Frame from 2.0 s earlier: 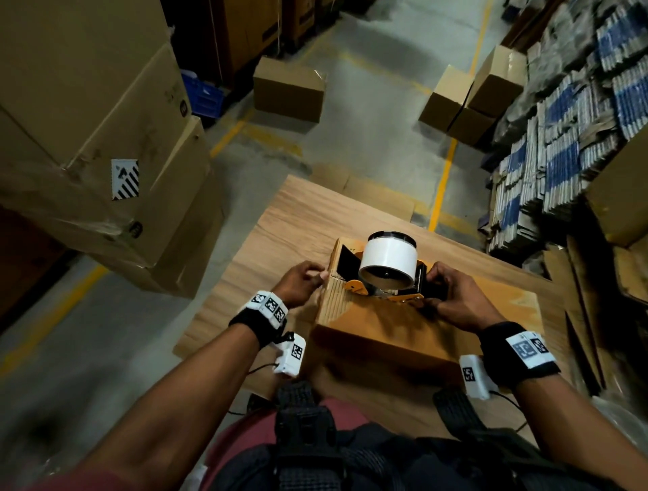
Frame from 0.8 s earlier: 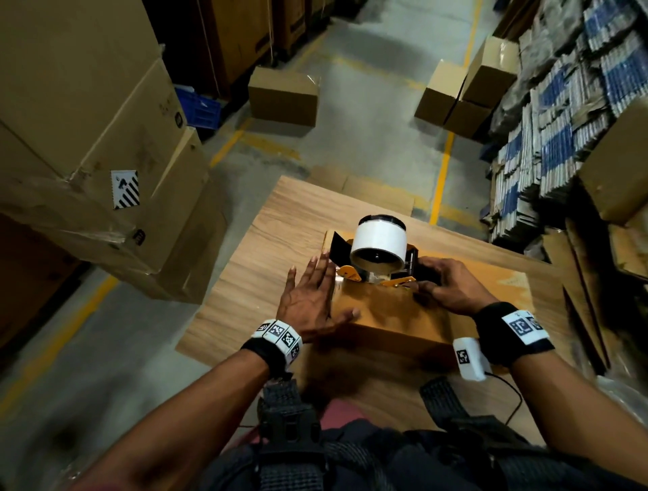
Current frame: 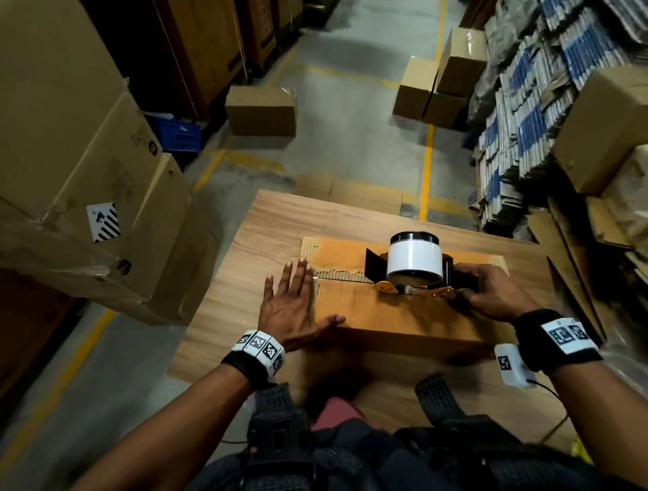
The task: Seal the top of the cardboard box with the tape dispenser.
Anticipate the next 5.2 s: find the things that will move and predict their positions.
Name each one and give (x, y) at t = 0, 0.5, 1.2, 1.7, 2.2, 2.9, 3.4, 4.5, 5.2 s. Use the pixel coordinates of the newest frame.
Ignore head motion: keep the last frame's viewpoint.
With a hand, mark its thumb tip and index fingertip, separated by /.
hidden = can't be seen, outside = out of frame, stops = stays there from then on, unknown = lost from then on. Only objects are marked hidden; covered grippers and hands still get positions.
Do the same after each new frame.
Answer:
orange-brown cardboard box: (405, 299) (381, 297) (353, 297) (360, 300) (360, 300) (355, 295) (354, 292) (357, 284) (362, 284)
orange and black tape dispenser: (415, 273) (388, 272) (355, 266) (355, 262) (353, 260) (353, 264) (356, 260) (431, 288) (423, 285)
left hand: (342, 315)/(309, 266) (351, 312)/(328, 265) (340, 298)/(312, 249) (326, 265)/(341, 221) (328, 261)/(333, 215) (334, 304)/(320, 259) (334, 309)/(318, 261) (333, 309)/(317, 259) (395, 328)/(376, 273)
right hand: (456, 295)/(446, 279) (426, 301)/(421, 278) (385, 288)/(392, 224) (373, 270)/(371, 226) (373, 274)/(376, 220) (395, 295)/(394, 274) (408, 287)/(397, 266) (465, 325)/(461, 293) (478, 316)/(466, 292)

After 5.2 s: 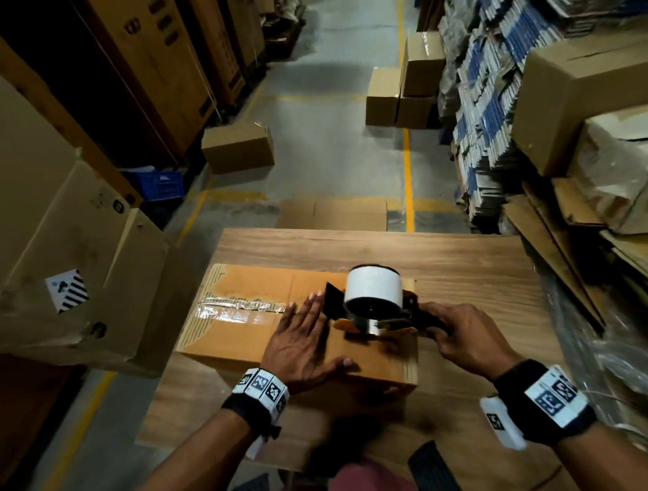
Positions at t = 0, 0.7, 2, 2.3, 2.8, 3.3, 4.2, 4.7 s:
orange and black tape dispenser: (375, 307) (449, 296) (397, 271) (391, 264) (396, 258) (395, 257) (399, 265) (407, 275)
left hand: (348, 359)/(326, 301) (349, 346)/(328, 296) (319, 273)/(341, 278) (333, 268)/(323, 265) (342, 278)/(330, 263) (341, 267)/(319, 239) (339, 289)/(327, 274) (336, 297)/(333, 298)
right hand: (436, 331)/(418, 308) (475, 345)/(454, 334) (421, 320)/(403, 303) (411, 314)/(395, 297) (416, 309)/(399, 295) (415, 308)/(399, 293) (428, 319)/(410, 298) (434, 324)/(420, 309)

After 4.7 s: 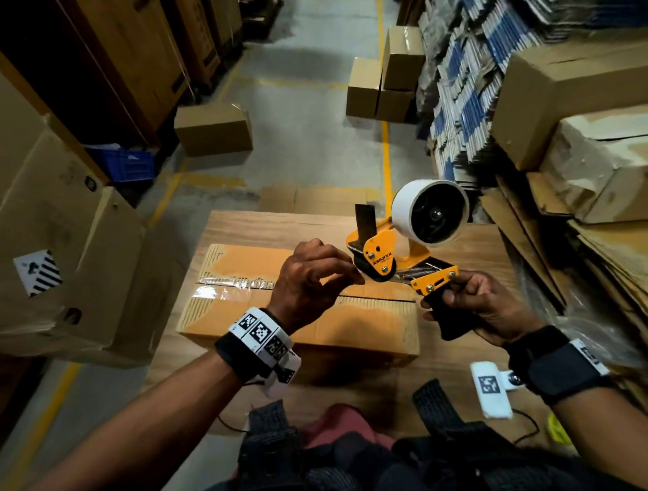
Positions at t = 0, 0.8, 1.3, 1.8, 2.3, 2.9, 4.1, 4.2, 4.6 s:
orange-brown cardboard box: (302, 302) (302, 302) (302, 302) (303, 293) (304, 294) (297, 290) (316, 290) stops
orange and black tape dispenser: (417, 253) (402, 283) (398, 295) (404, 294) (431, 294) (436, 301) (433, 307) (433, 304) (435, 321)
left hand: (354, 273)/(352, 274) (326, 286)/(325, 284) (303, 287)/(317, 287) (359, 340)/(346, 286) (367, 343)/(347, 284) (352, 341)/(334, 282) (400, 341)/(374, 290) stops
right hand: (443, 298)/(430, 284) (434, 311)/(427, 293) (432, 321)/(424, 302) (430, 318)/(424, 309) (465, 314)/(460, 304) (446, 328)/(445, 312) (472, 332)/(460, 308) (472, 328)/(462, 306) (485, 336)/(481, 318)

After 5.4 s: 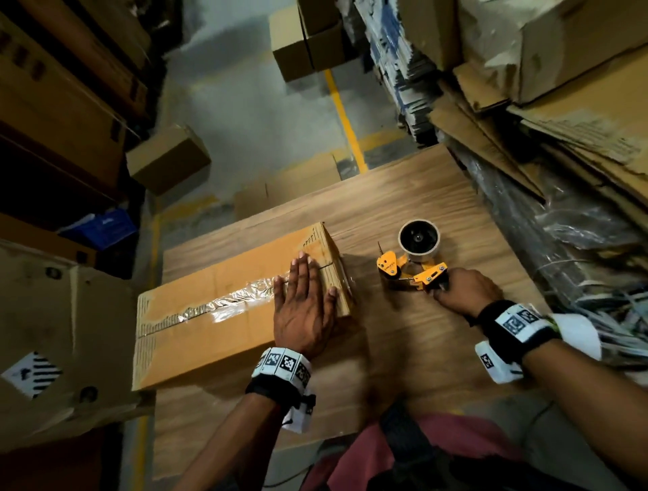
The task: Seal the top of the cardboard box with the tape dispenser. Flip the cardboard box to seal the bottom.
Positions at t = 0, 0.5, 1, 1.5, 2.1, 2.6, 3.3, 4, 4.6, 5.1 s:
orange-brown cardboard box: (241, 304) (244, 299) (236, 301) (230, 306) (217, 308) (182, 320) (184, 314) (215, 301) (208, 297) (235, 278)
left hand: (330, 289)/(312, 259) (328, 288)/(313, 260) (310, 294)/(283, 265) (274, 319)/(241, 286) (182, 359)/(167, 323) (114, 353)/(111, 338) (132, 349)/(153, 332) (227, 336)/(221, 318) (225, 336)/(210, 315) (283, 361)/(270, 327)
right hand: (431, 291)/(446, 284) (326, 290)/(338, 258) (314, 270)/(336, 248) (314, 280)/(327, 238) (228, 323)/(256, 279) (119, 388)/(139, 336) (135, 379)/(146, 331) (300, 313)/(307, 282) (248, 360)/(254, 345) (309, 332)/(314, 314)

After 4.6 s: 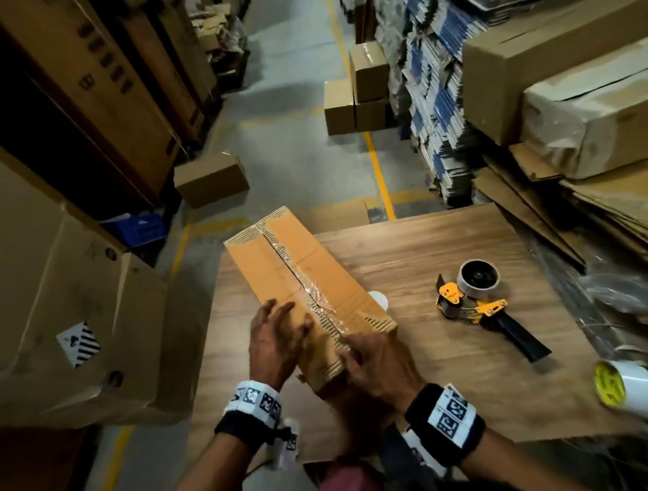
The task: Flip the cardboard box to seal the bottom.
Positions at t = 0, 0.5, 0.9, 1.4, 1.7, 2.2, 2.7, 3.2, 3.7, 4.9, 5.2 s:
orange-brown cardboard box: (302, 289) (323, 277) (329, 276) (329, 278) stops
orange and black tape dispenser: (481, 304) (481, 304) (474, 298) (475, 298) (442, 295) (395, 294) (379, 293) (377, 291) (385, 293) (377, 333) (382, 330)
left hand: (313, 326)/(296, 306) (363, 359)/(347, 328) (384, 346)/(365, 316) (386, 346)/(365, 314) (386, 335)/(352, 304) (344, 327)/(326, 312) (338, 335)/(321, 323) (336, 344)/(341, 331) (345, 356)/(345, 347) (303, 378)/(289, 373) (315, 380)/(303, 375)
right hand: (344, 347)/(343, 337) (392, 335)/(393, 322) (484, 326)/(500, 310) (478, 326)/(489, 335) (470, 315)/(467, 338) (430, 318)/(423, 340) (410, 323)/(403, 336) (411, 314)/(401, 328) (417, 318)/(421, 331) (415, 332)/(400, 325) (419, 327)/(401, 327)

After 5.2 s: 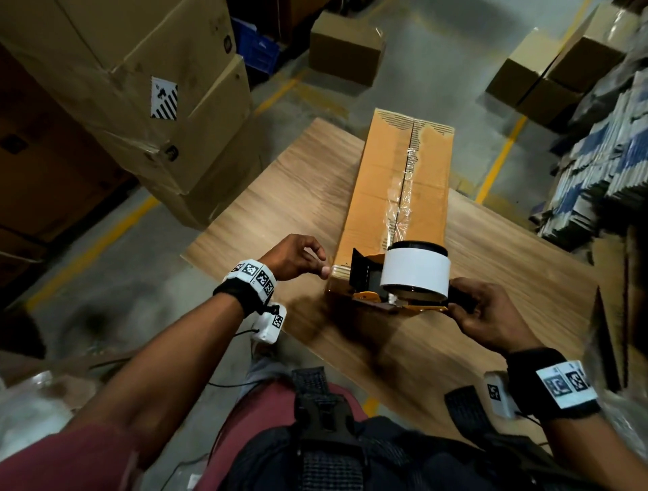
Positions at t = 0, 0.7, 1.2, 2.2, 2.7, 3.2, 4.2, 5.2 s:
orange-brown cardboard box: (398, 202) (398, 202) (398, 202) (398, 202) (399, 208) (404, 212) (409, 209) (420, 222)
orange and black tape dispenser: (410, 283) (417, 280) (417, 275) (413, 278) (463, 288) (484, 298) (533, 314) (478, 267)
left hand: (328, 272)/(321, 261) (326, 252)/(317, 245) (413, 290)/(419, 239) (370, 330)/(359, 270) (370, 331)/(363, 263) (392, 331)/(383, 267) (410, 324)/(415, 279) (381, 272)/(384, 268)
right hand: (448, 306)/(435, 292) (446, 304)/(434, 289) (448, 308)/(438, 295) (450, 309)/(440, 293) (501, 318)/(494, 313) (520, 331)/(505, 324) (540, 354)/(537, 346) (478, 317)/(469, 315)

